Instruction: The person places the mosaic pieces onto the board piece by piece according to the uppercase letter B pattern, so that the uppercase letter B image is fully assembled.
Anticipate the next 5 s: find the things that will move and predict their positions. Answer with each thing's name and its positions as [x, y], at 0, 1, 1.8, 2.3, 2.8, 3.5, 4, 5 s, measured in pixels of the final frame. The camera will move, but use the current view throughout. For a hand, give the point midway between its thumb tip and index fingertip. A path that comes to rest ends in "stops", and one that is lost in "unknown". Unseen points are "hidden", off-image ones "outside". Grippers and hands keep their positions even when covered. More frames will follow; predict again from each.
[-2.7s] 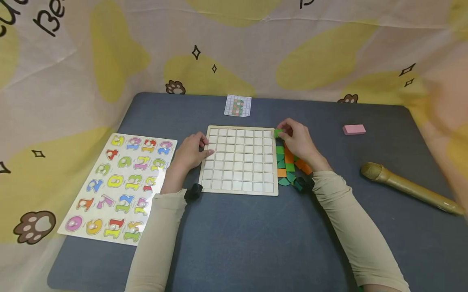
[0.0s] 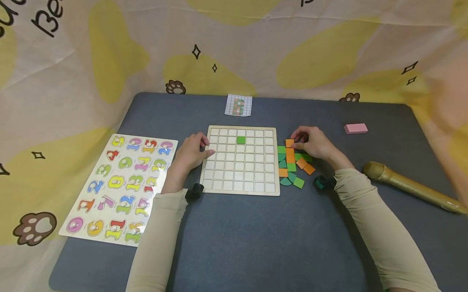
orange square tile: [290, 144] [241, 140] [231, 140] stops
right hand: [289, 142] [241, 139] [231, 137] [230, 140] [243, 140] [278, 149] [280, 146] [281, 144]

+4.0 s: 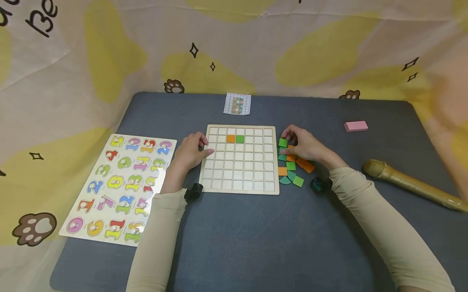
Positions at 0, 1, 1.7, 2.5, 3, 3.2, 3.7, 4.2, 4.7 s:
green square tile: [283, 143] [282, 144] [282, 144] [282, 144] [282, 144] [282, 144] [282, 144] [281, 144] [255, 141]
dark green quarter-circle tile: [282, 151] [286, 149] [258, 140] [248, 139] stops
right hand: [279, 145] [280, 143] [257, 139] [247, 139] [253, 139] [262, 141] [282, 145] [280, 143] [255, 139]

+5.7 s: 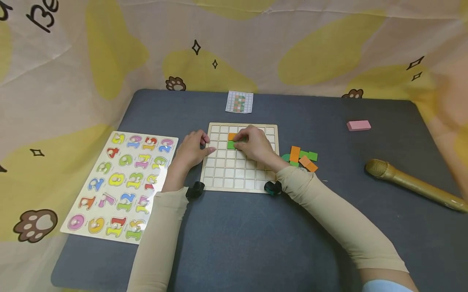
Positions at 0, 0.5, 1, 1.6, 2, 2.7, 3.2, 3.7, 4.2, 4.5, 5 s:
orange square tile: [295, 150] [295, 150] [295, 150] [295, 150] [277, 141] [253, 145] stops
right hand: [232, 143] [257, 141] [291, 144] [291, 149] [275, 139] [251, 142] [249, 144] [264, 144] [289, 148] [292, 155] [289, 155]

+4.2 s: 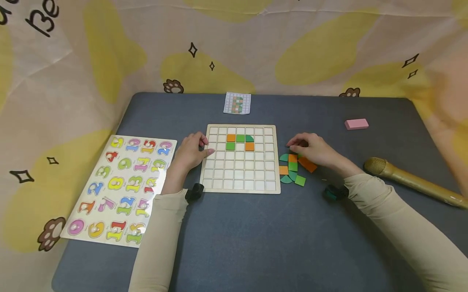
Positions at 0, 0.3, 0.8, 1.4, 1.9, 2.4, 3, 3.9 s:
orange square tile: [292, 158] [292, 158] [291, 155] [253, 149] [234, 154] [229, 155] stops
right hand: [287, 148] [291, 155] [288, 154] [251, 148] [232, 152] [227, 154] [255, 151] [299, 164]

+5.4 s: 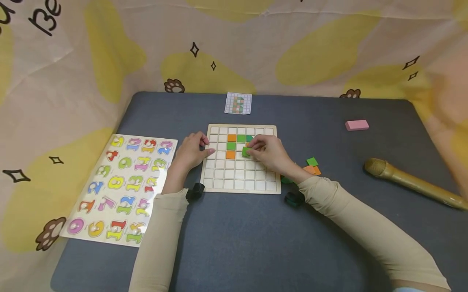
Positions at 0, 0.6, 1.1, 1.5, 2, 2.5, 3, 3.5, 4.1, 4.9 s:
dark green quarter-circle tile: [284, 157] [284, 157] [283, 156] [283, 155] [285, 151] [270, 150] [251, 156] stops
right hand: [244, 151] [238, 154] [263, 149] [280, 153] [280, 152] [266, 149] [250, 153] [248, 152] [266, 153] [286, 169]

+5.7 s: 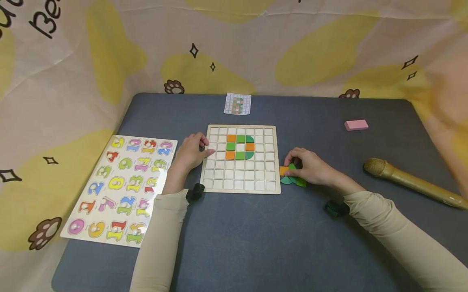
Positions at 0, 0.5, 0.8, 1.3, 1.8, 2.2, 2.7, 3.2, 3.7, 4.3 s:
green square tile: [292, 167] [293, 169] [293, 170] [264, 159] [235, 164] [229, 164] stops
orange square tile: [284, 170] [284, 170] [284, 170] [284, 170] [284, 170] [284, 170] [284, 170] [284, 170] [286, 167] [253, 160]
right hand: [283, 171] [283, 172] [286, 170] [263, 158] [233, 163] [227, 164] [243, 161] [277, 161] [279, 168] [249, 159]

